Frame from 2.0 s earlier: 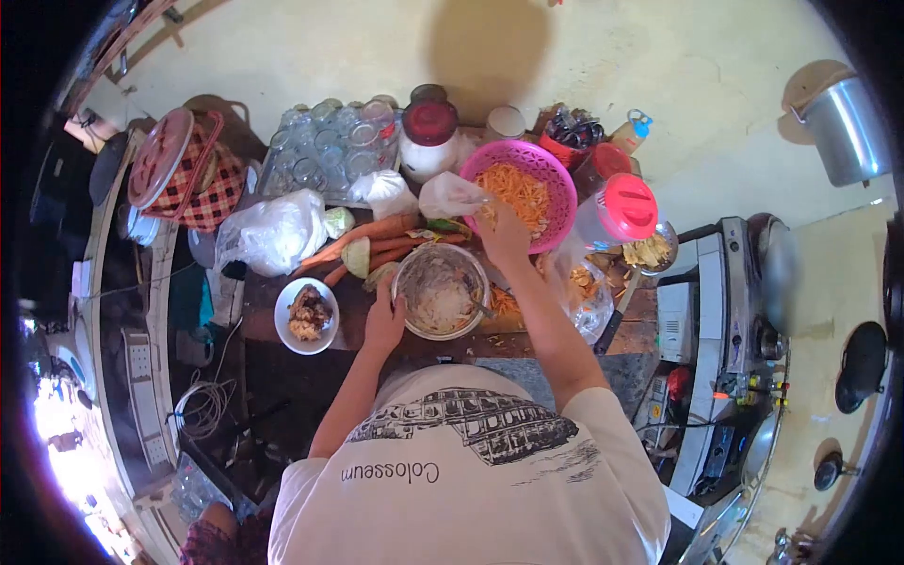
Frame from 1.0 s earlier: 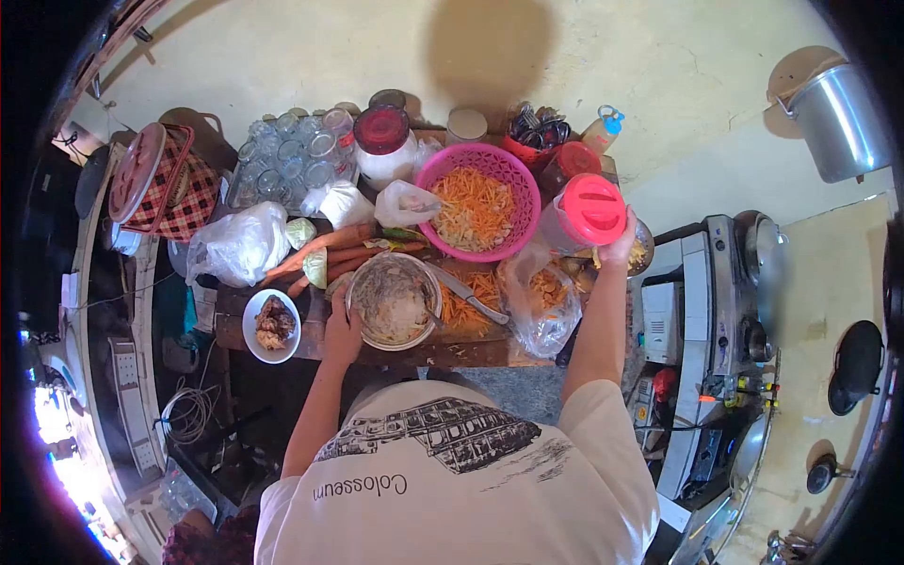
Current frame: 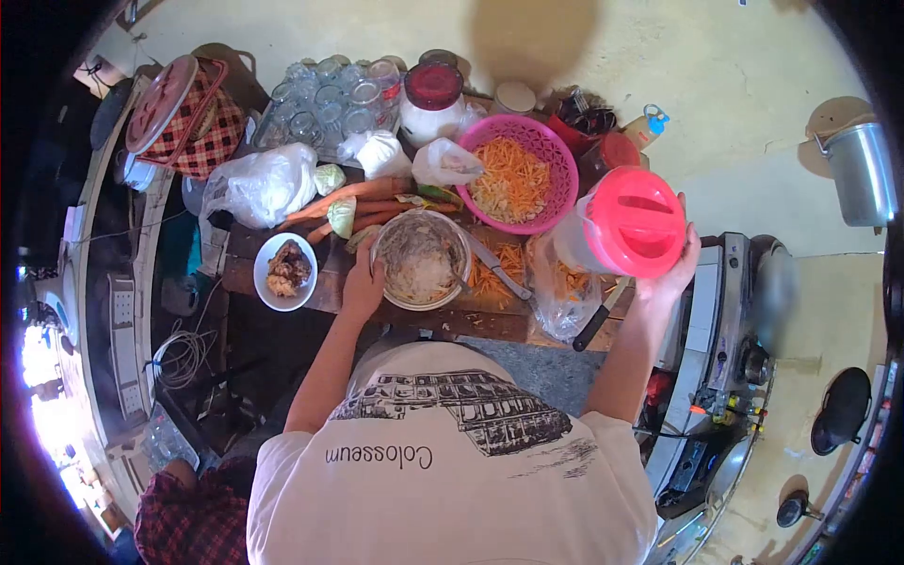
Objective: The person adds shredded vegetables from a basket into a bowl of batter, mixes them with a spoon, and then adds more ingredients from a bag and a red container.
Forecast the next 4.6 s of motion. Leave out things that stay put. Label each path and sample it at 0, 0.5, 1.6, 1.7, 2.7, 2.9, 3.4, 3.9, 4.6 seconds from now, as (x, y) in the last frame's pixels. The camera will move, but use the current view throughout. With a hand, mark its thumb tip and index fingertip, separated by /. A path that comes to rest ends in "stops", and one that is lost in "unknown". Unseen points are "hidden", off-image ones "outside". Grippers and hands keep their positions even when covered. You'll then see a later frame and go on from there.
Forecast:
clear pitcher with pink-red lid: (621, 226) (549, 238) (565, 240) (580, 239) (592, 234) (556, 235) (531, 236) (538, 239) (633, 214)
right hand: (692, 225)/(677, 195) (616, 226)/(605, 195) (638, 233)/(622, 201) (657, 234)/(640, 205) (660, 219)/(639, 188) (625, 211)/(598, 176) (597, 207)/(578, 170) (608, 213)/(586, 176) (693, 228)/(683, 202)

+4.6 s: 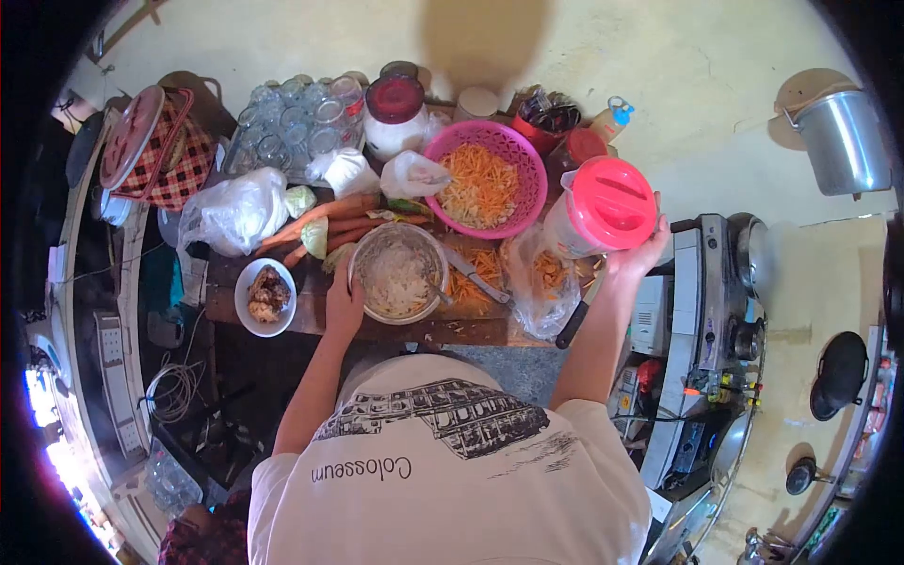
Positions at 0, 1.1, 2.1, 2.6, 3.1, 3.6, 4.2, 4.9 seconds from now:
clear pitcher with pink-red lid: (602, 209) (590, 194) stops
metal mixing spoon: (436, 290) (436, 290) (418, 282) (438, 283) (420, 293) (413, 297) (423, 288) (422, 262)
right hand: (664, 216)/(653, 192) (624, 232)/(609, 222) (432, 292)/(422, 280) (454, 295)/(460, 295) (433, 298)/(434, 296) (426, 308)/(430, 304) (434, 295)/(431, 284) (435, 270)/(420, 257)

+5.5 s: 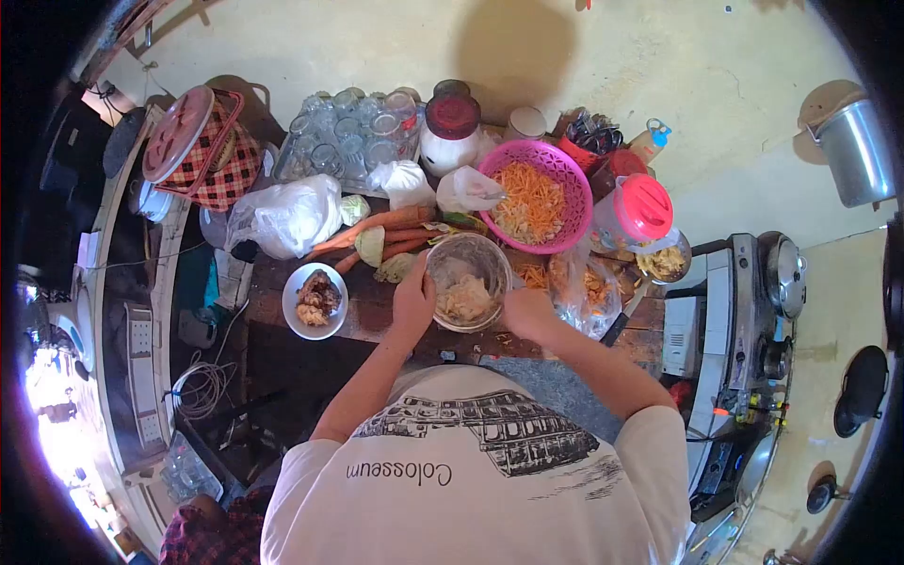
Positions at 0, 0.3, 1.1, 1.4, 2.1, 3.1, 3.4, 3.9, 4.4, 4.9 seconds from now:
metal mixing spoon: (490, 301) (473, 306) (462, 300) (482, 277) (464, 287) (487, 261) (486, 291) (490, 275) (463, 292) (471, 261)
right hand: (508, 310)/(513, 313) (483, 306)/(480, 308) (473, 320)/(469, 309) (492, 295)/(493, 288) (478, 299)/(470, 289) (500, 269)/(498, 264) (502, 310)/(506, 313) (500, 291)/(502, 288) (482, 305)/(470, 296) (491, 272)/(478, 261)

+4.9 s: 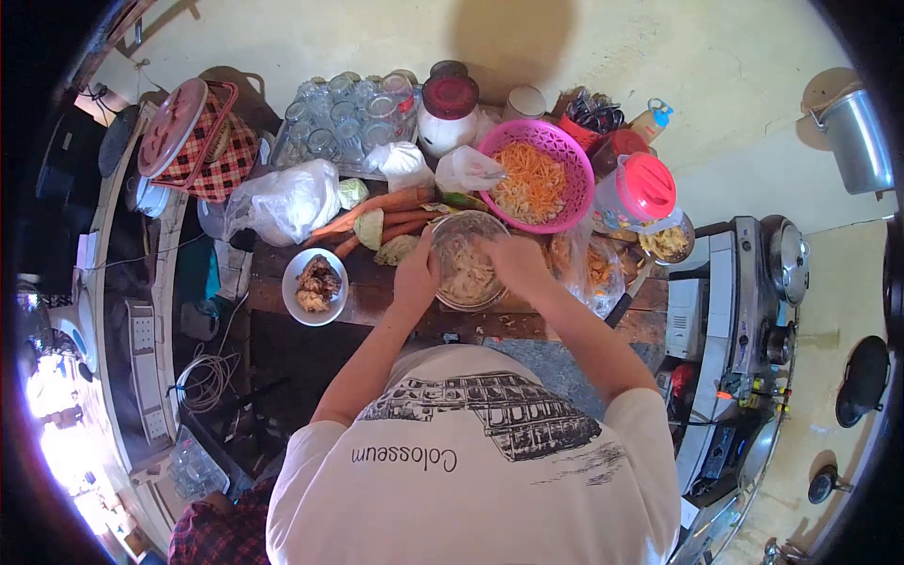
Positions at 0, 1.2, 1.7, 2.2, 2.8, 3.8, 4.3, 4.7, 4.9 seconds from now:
metal mixing spoon: (472, 242) (483, 281) (494, 250) (480, 252) (497, 264) stops
metal flour spoon: (492, 175) (492, 175) (492, 175) (492, 175) (494, 176) (507, 177) (496, 251) (501, 279) (495, 281)
right hand: (492, 252)/(478, 241) (499, 294)/(494, 287) (508, 260)/(506, 256) (491, 269)/(483, 256) (503, 178)/(514, 178) (530, 173)/(522, 181) (545, 257)/(543, 259) (525, 301)/(531, 302) (519, 308)/(527, 308)

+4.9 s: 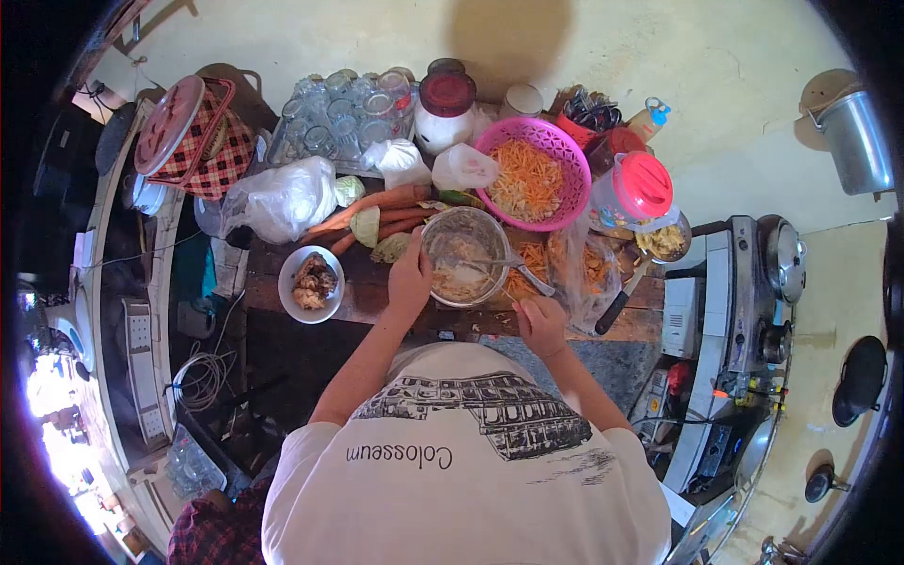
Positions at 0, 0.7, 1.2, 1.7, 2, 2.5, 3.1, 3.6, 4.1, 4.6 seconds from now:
metal mixing spoon: (493, 261) (493, 261) (482, 255) (478, 283) (496, 258) (501, 274) (495, 254) (490, 276) (487, 284) (488, 252)
metal flour spoon: (492, 278) (490, 173) stops
right hand: (515, 305)/(523, 306) (498, 196)/(518, 182) (486, 267)/(488, 259) (494, 297)/(490, 292) (506, 268)/(507, 259) (513, 268)/(514, 269) (506, 268)/(505, 258) (507, 285)/(504, 282) (495, 287)/(490, 283) (498, 267)/(498, 262)

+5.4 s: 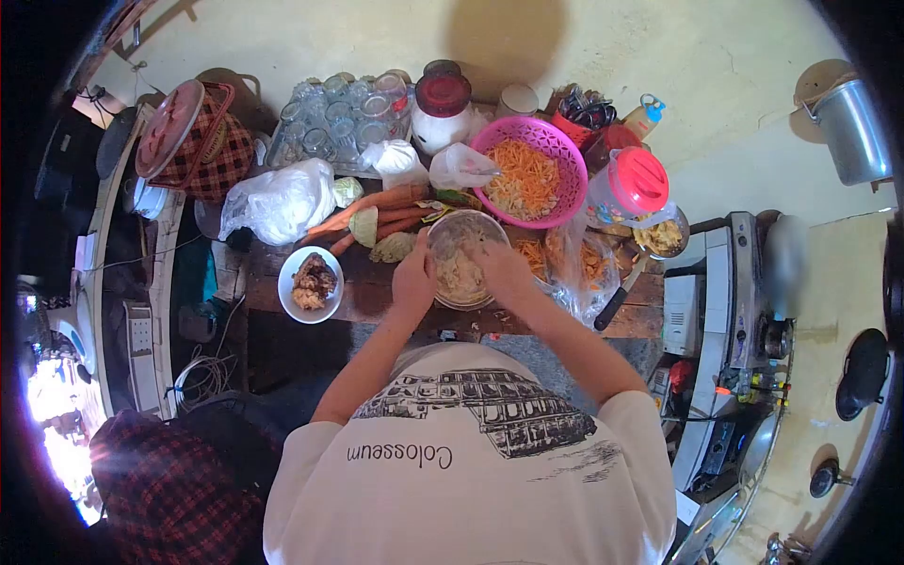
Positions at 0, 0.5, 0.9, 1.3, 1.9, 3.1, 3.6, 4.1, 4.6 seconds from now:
metal mixing spoon: (472, 250) (451, 253) (469, 240) (482, 292) (463, 286) (483, 248) (480, 237) (485, 231) (469, 286)
right hand: (480, 263)/(466, 248) (471, 265)/(459, 252) (488, 250)/(484, 238) (493, 295)/(487, 291) (474, 301)/(473, 301) (487, 267)/(474, 254) (488, 248)/(477, 237) (495, 241)/(495, 232) (483, 285)/(471, 287)

